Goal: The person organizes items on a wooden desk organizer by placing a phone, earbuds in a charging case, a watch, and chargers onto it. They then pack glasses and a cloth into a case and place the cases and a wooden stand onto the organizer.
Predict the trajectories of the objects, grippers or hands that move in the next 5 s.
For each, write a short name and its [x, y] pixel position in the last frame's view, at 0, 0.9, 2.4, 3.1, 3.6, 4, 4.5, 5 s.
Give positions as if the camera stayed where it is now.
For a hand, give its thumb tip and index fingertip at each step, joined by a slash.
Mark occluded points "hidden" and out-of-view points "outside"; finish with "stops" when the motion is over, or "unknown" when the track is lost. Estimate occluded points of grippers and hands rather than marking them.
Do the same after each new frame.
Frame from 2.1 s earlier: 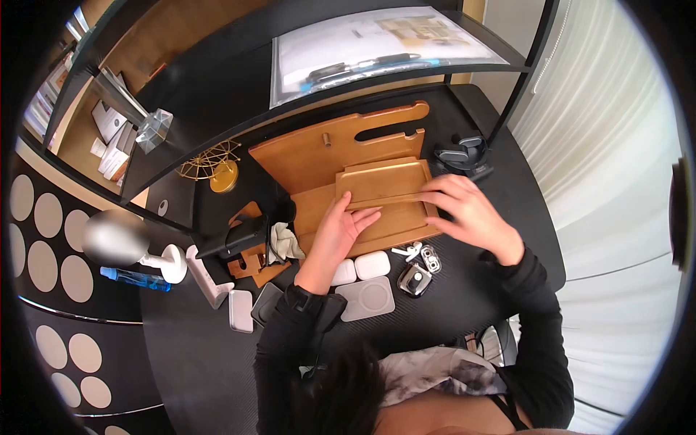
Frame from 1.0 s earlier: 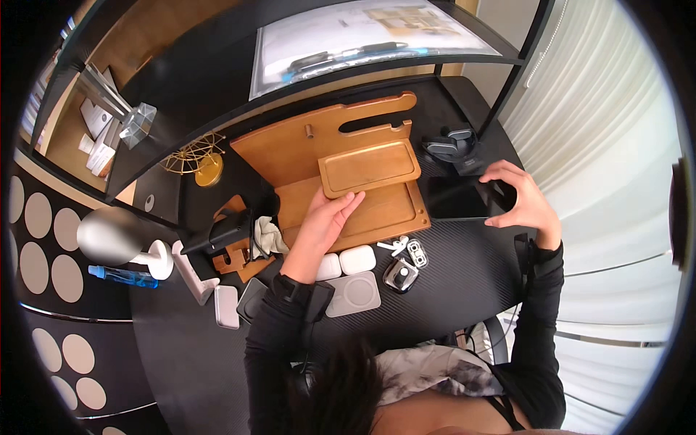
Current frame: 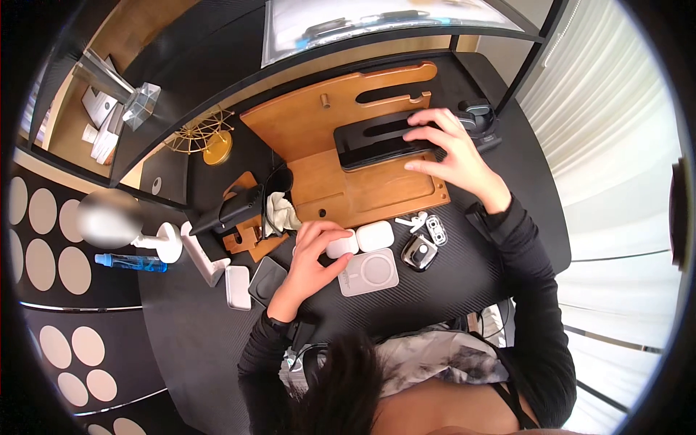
white earbud charging case: [341, 244] hidden [340, 245] [333, 247] [334, 246] [344, 240] [378, 245] [382, 250]
white square earbud case: [374, 236] [384, 243] [385, 239] [386, 244] [382, 232] stops
white earbud: [419, 222] [412, 227] [417, 225] [415, 227] [415, 231] [420, 226] [389, 274] [408, 251]
left hand: [347, 257]/[349, 238] [381, 259]/[381, 232] [376, 249]/[372, 227] [383, 255]/[382, 235] [342, 257]/[333, 233] [356, 247]/[335, 218] [386, 258]/[372, 217] [390, 268]/[383, 227]
right hand: [410, 166]/[413, 142] [421, 229]/[409, 224] [426, 221]/[415, 212] [425, 230]/[415, 223] [425, 230]/[420, 224] [427, 229]/[419, 226] [411, 280]/[404, 277] [417, 259]/[404, 252]

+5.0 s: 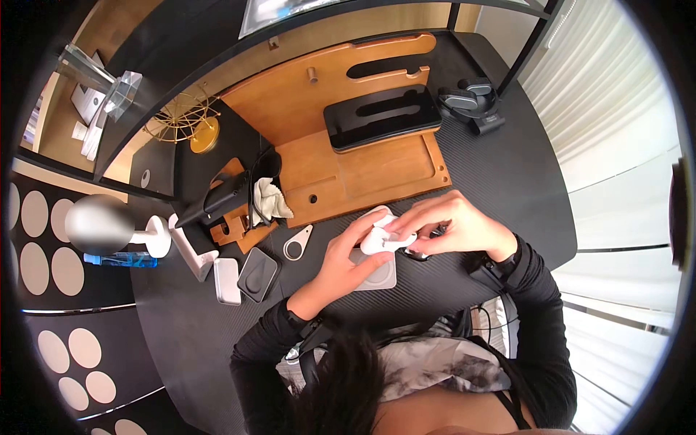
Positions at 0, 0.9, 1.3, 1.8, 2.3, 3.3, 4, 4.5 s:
white earbud: [407, 239] [401, 221] [395, 222] [391, 232] hidden hidden hidden hidden
left hand: [387, 258]/[379, 213] [387, 249]/[377, 209] [387, 249]/[374, 208] [388, 250]/[374, 208] [388, 251]/[386, 220] stops
right hand: [417, 249]/[403, 241] [409, 225]/[396, 217] [404, 222]/[396, 215] [396, 239]/[388, 228] [417, 190]/[411, 187] [409, 237]/[399, 227] [409, 222]/[404, 207] [401, 248]/[395, 242]

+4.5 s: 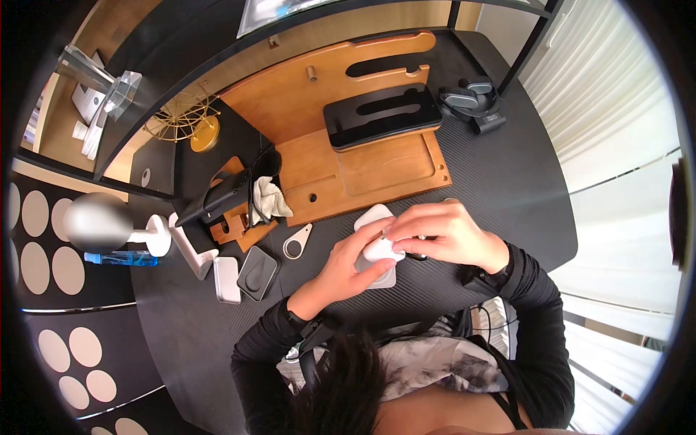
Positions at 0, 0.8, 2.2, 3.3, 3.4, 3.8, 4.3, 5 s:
white earbud charging case: [382, 249] [378, 239] [414, 169] hidden hidden hidden hidden hidden
white square earbud case: [373, 216] [373, 216] [381, 225] [357, 164] [357, 164] [357, 161] stops
black folding headphones: [472, 103] [472, 103] [472, 103] [472, 103] [472, 103] [472, 103] [472, 103] [479, 69]
left hand: [392, 262]/[388, 220] [387, 255]/[381, 215] [379, 243]/[374, 209] [366, 182]/[345, 169] [364, 187]/[343, 169] [363, 180]/[349, 148] [366, 177]/[342, 149] [340, 213]/[317, 165]
right hand: [400, 247]/[394, 241] [403, 237]/[405, 239] [423, 177]/[415, 155] [389, 187]/[372, 160] [390, 186]/[375, 162] [395, 286]/[378, 263] [412, 240]/[415, 216] [482, 92]/[485, 76]

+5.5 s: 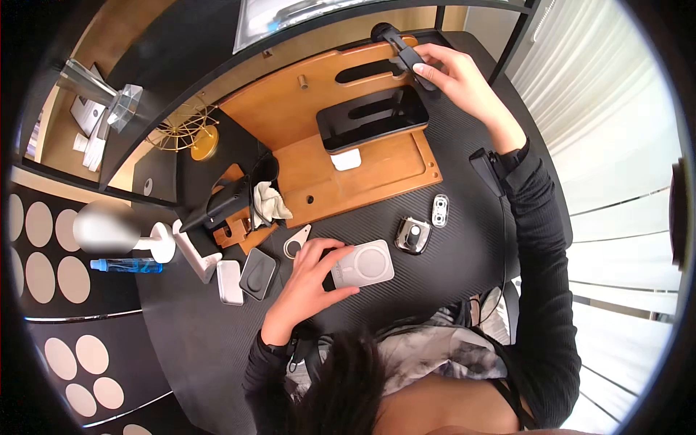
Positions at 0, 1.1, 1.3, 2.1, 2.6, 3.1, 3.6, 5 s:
glossy dark square gadget case: [412, 235] [405, 220] [406, 222] [423, 156] [406, 156] [406, 221] hidden [382, 223]
small clear oblong gadget: [439, 210] [431, 217] [419, 213] hidden hidden hidden hidden hidden
white magnetic power bank: [362, 265] [362, 265] [362, 265] [373, 263] [373, 254] [344, 213] [370, 225] [371, 180]
silver rectangular charger piece: [229, 282] [229, 282] [229, 282] [229, 282] [229, 282] [229, 282] [229, 282] [215, 299]
left hand: [353, 291]/[351, 251] [407, 243]/[405, 197] [409, 246]/[409, 201] [362, 294]/[387, 236] [366, 275]/[389, 236] [351, 238]/[344, 200] [370, 257]/[371, 216] [200, 301]/[199, 298]
right hand: [414, 71]/[409, 58] [434, 235]/[431, 217] [420, 231]/[420, 218] [431, 176]/[421, 150] [408, 178]/[416, 153] [418, 235]/[407, 214] [403, 216]/[386, 188] [398, 197]/[393, 160]

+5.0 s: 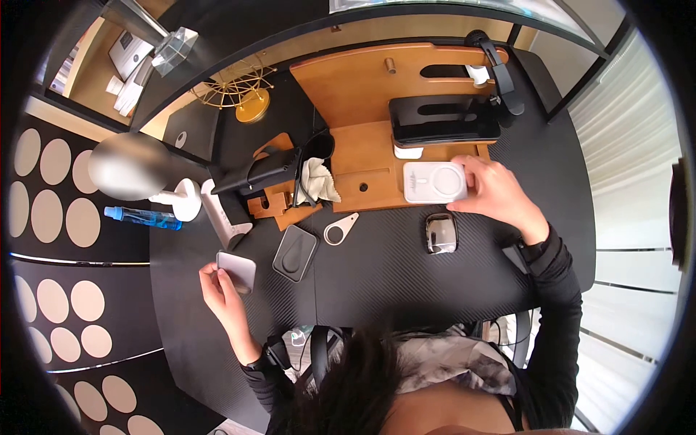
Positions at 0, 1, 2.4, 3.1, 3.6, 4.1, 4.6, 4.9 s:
glossy dark square gadget case: [440, 233] [440, 233] [440, 233] [432, 231] [412, 195] [410, 201] [441, 230] [462, 206]
white magnetic power bank: [435, 183] [465, 167] [465, 167] [465, 167] [465, 167] [465, 170] [429, 175] [430, 170]
silver rectangular charger piece: [236, 271] [310, 254] [437, 248] [511, 145] [485, 144] [446, 147] stops
dark gray rectangular charger piece: [295, 253] [319, 263] [443, 255] hidden hidden hidden hidden hidden
left hand: [220, 271]/[220, 267] [328, 273]/[307, 240] [435, 271]/[441, 230] [425, 252]/[442, 220] [411, 215]/[416, 179] [407, 219]/[413, 185] [432, 249]/[448, 218] [450, 230]/[455, 195]
right hand: [455, 205]/[457, 167] [479, 192]/[482, 148] [459, 256]/[458, 231] [515, 154]/[517, 139] [493, 154]/[492, 137] [481, 203]/[480, 160] [450, 199]/[449, 172] [461, 221]/[452, 177]

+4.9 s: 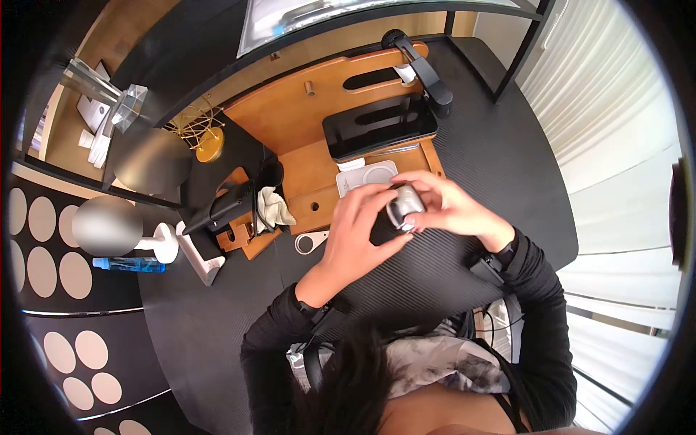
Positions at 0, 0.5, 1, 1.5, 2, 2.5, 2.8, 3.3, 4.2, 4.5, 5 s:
glossy dark square gadget case: [406, 207] [417, 168] stops
black leather glasses case: [221, 209] [221, 209] [230, 206] [189, 197] [364, 228] [368, 255] [372, 267] [379, 255] [378, 247] [401, 267] [383, 244]
dark sunglasses with beige cloth: [271, 200] [271, 200] [271, 200] [271, 200] [271, 200] [271, 195] [268, 192] [373, 277] [380, 274] [404, 236] [402, 216]
left hand: [400, 233]/[394, 198] [365, 207]/[354, 187] [226, 218]/[224, 189] [179, 207]/[174, 200] [356, 237]/[344, 208] [279, 205]/[250, 180] [268, 211]/[261, 189] [359, 305]/[377, 273] [354, 283]/[351, 247] [381, 287]/[385, 268] [365, 270]/[373, 270]
right hand: [407, 222]/[392, 181] [424, 188]/[417, 151] [426, 187]/[418, 151] [429, 191]/[418, 165] [390, 276]/[385, 197] [401, 263]/[376, 220] [403, 254]/[382, 230] [413, 289]/[398, 252] [398, 295]/[400, 271] [411, 259]/[418, 236] [415, 238]/[425, 226]

